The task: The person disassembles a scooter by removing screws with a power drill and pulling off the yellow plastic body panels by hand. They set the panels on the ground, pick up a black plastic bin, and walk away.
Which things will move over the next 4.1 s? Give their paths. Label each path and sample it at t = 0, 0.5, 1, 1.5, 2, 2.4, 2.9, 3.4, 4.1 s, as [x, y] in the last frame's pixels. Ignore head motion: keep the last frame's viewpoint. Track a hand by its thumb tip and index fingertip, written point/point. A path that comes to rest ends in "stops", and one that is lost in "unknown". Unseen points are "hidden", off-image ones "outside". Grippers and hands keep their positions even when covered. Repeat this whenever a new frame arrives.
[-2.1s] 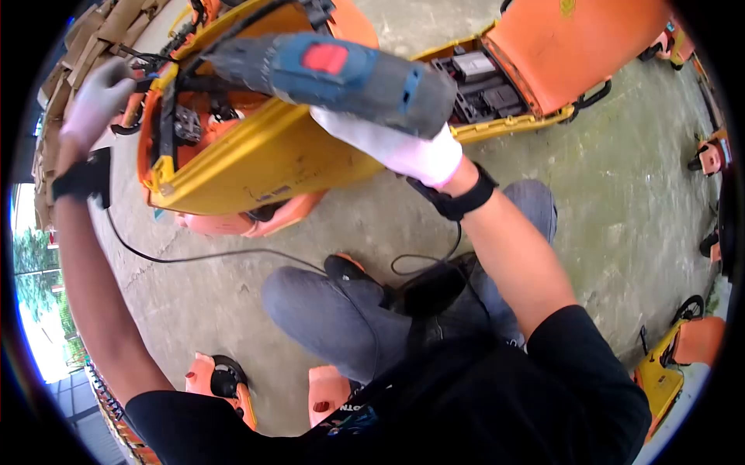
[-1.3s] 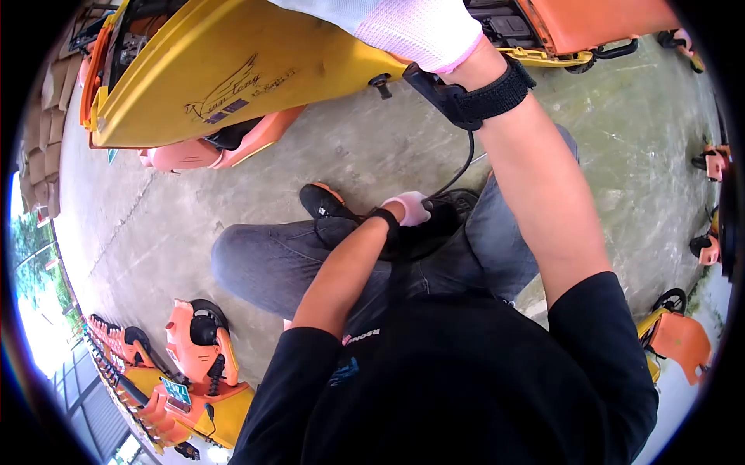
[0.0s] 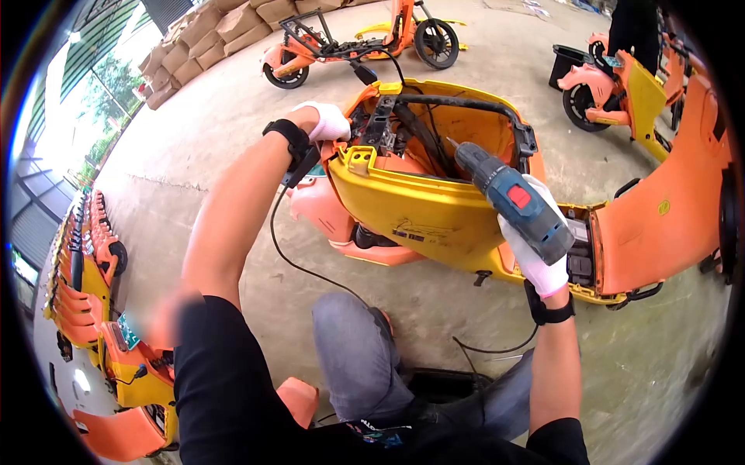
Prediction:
blue cordless power drill: [513, 200] [514, 199] [519, 201] [524, 198] [529, 202] [532, 203] [529, 206] [534, 204] [526, 205]
orange plastic tail panel: [345, 130] [335, 138] [328, 148] [323, 150] [324, 136] [330, 127] [331, 117] [332, 126] [325, 136]
left hand: [349, 137]/[337, 141] [335, 139]/[325, 140] [322, 135]/[322, 141] [318, 127]/[308, 135] [309, 121]/[309, 109] [308, 112]/[300, 108] [309, 101]/[302, 98] [308, 111]/[298, 113] [304, 115]/[295, 116]

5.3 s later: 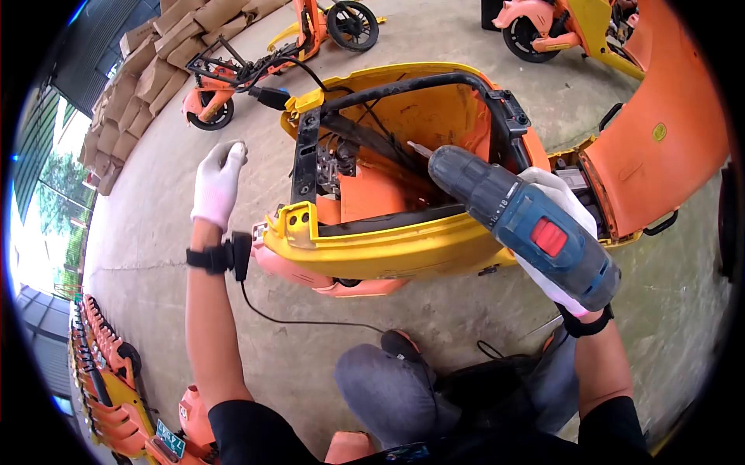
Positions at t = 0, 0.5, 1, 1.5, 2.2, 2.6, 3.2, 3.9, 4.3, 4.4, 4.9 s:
blue cordless power drill: [530, 227] [529, 226] [533, 226] [535, 218] [536, 200] [533, 197] [530, 209] [535, 189] [535, 190] stops
yellow side panel with lettering: [390, 252] [391, 247] [392, 249] [386, 244] [395, 228] [397, 226] [393, 223] [407, 208] [417, 210] [413, 212] [406, 220]
left hand: [238, 142]/[241, 141] [279, 223]/[288, 213] [316, 216]/[320, 204] [273, 208]/[297, 197] [336, 261]/[337, 257] [351, 266]/[345, 265] [355, 268]/[346, 272] [400, 271]/[382, 253] [398, 263]/[389, 245] stops
right hand: [514, 231]/[515, 190] [515, 234]/[519, 193] [511, 232]/[516, 190] [516, 229]/[522, 177] [516, 233]/[517, 207] [511, 229]/[513, 200] [518, 241]/[533, 185] [511, 219]/[512, 196] [513, 218]/[515, 182] [513, 220]/[518, 176] [514, 222]/[520, 174]

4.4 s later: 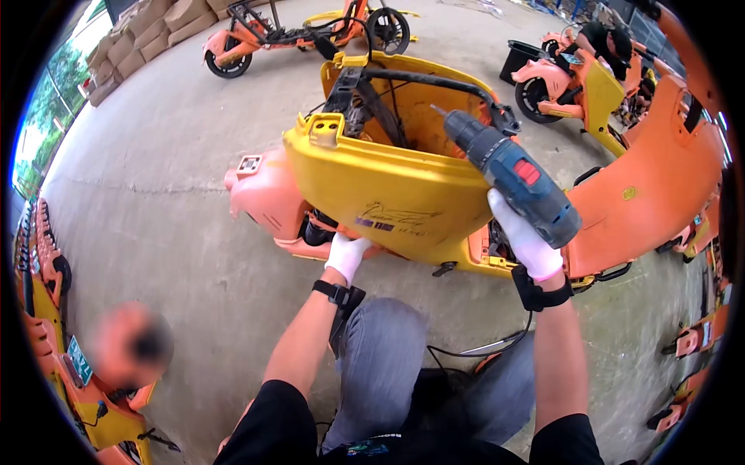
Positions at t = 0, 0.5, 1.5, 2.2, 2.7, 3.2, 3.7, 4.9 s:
blue cordless power drill: [514, 177] [514, 176] [509, 177] [512, 180] [512, 180] [519, 170] [517, 171] [508, 199]
yellow side panel with lettering: [393, 195] [387, 199] [375, 201] [378, 203] [385, 201] [386, 191] [380, 189] [415, 175]
left hand: [371, 233]/[366, 218] [372, 233]/[370, 217] [367, 242]/[367, 224] [372, 236]/[368, 217] [374, 243]/[376, 218] [376, 239]/[372, 220] [373, 242]/[374, 225] [367, 152]/[358, 121]

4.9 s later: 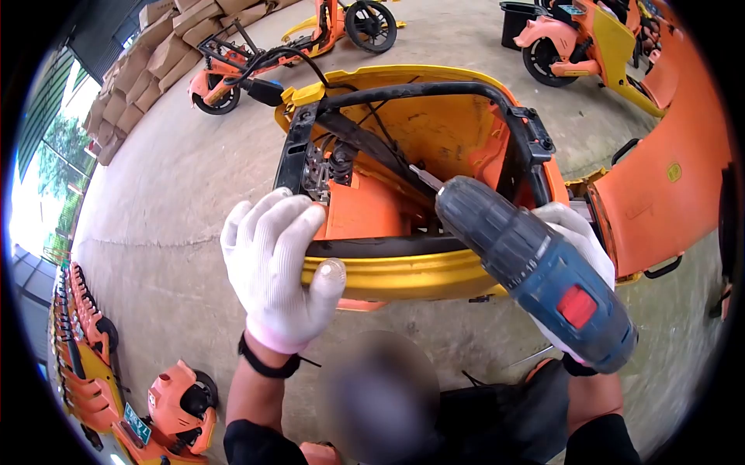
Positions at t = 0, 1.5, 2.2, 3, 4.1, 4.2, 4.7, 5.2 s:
blue cordless power drill: [541, 277] [586, 272] [595, 283] [538, 260] [608, 375] [594, 384] [574, 372] [578, 371]
yellow side panel with lettering: [402, 277] [348, 248] [385, 254] [428, 284] [477, 299] [473, 295] [500, 282] [512, 288]
left hand: [329, 257]/[304, 221] [351, 259]/[305, 240] [303, 293]/[297, 233] [315, 232]/[315, 208] [531, 242]/[477, 181] [529, 239]/[475, 186] [550, 208]/[504, 170] [565, 214]/[512, 207]
right hand: [525, 268]/[530, 226] [540, 268]/[546, 221] [547, 262]/[557, 218] [530, 292]/[557, 239] [601, 385]/[606, 377] [589, 384]/[595, 381] [576, 382]/[578, 382] [568, 386]/[569, 386]

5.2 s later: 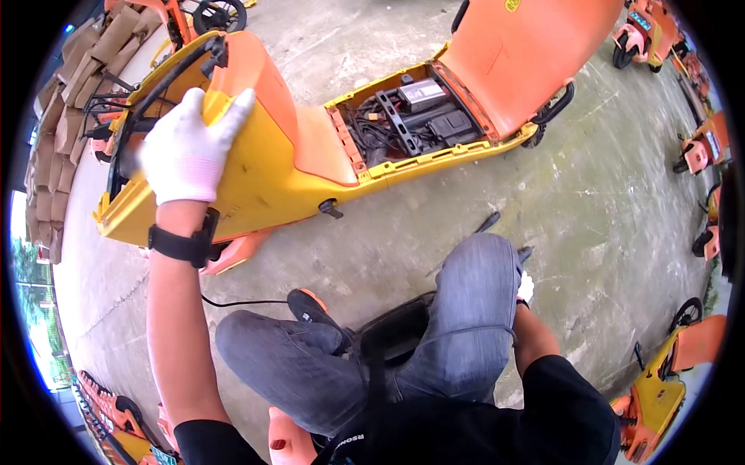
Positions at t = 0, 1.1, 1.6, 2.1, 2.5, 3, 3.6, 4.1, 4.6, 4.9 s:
yellow side panel with lettering: [239, 180] [225, 208] [207, 184] [199, 191] [198, 202] [192, 220] [203, 191] [166, 225] [157, 231] [159, 229]
left hand: [251, 93]/[199, 120] [171, 137]/[155, 157] [175, 137]/[156, 163] [184, 141]/[154, 169] [181, 141]/[155, 168] [175, 168]/[153, 158] [124, 233]/[128, 226] [116, 228]/[127, 220] [109, 239]/[119, 222] [107, 239]/[117, 225]
right hand: [518, 275]/[520, 275] [487, 229]/[491, 233] [483, 219]/[489, 223] [473, 217]/[478, 220] [462, 226]/[464, 230] [469, 231]/[469, 237] [268, 108]/[271, 90] [143, 205]/[139, 174] [125, 190]/[142, 176] [124, 181]/[145, 174]

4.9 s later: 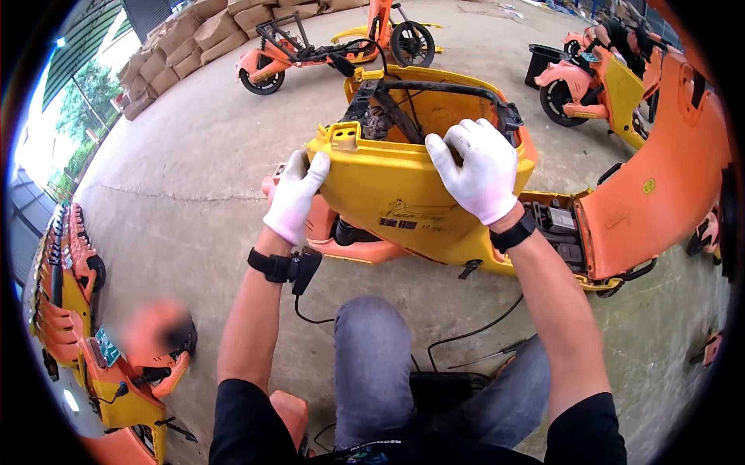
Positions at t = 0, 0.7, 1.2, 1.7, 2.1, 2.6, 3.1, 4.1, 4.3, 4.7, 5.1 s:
yellow side panel with lettering: [407, 192] [427, 196] [419, 186] [416, 174] [418, 170] [415, 162] [412, 163] [416, 199] [415, 197] [425, 200] [449, 206]
black and blue cable connector: [342, 65] [342, 65] [342, 56] [412, 115] [391, 112] [391, 112] [391, 112] [391, 112] [391, 112] hidden hidden
left hand: [324, 150]/[325, 147] [424, 168]/[406, 129] [420, 171]/[404, 135] [414, 166]/[402, 124] [416, 167]/[399, 139] [420, 166]/[398, 142] [416, 169]/[391, 145] [417, 166]/[384, 145] [408, 164]/[380, 142] [410, 163]/[378, 147] [421, 158]/[388, 138]
right hand: [432, 137]/[453, 151] [441, 36]/[456, 36] [357, 41]/[375, 45] [421, 122]/[429, 120] [398, 70]/[402, 63] [404, 61]/[406, 56] [403, 64]/[404, 60] [438, 172]/[449, 146] [431, 167]/[453, 149] [446, 147]/[462, 147] [551, 156]/[551, 150]

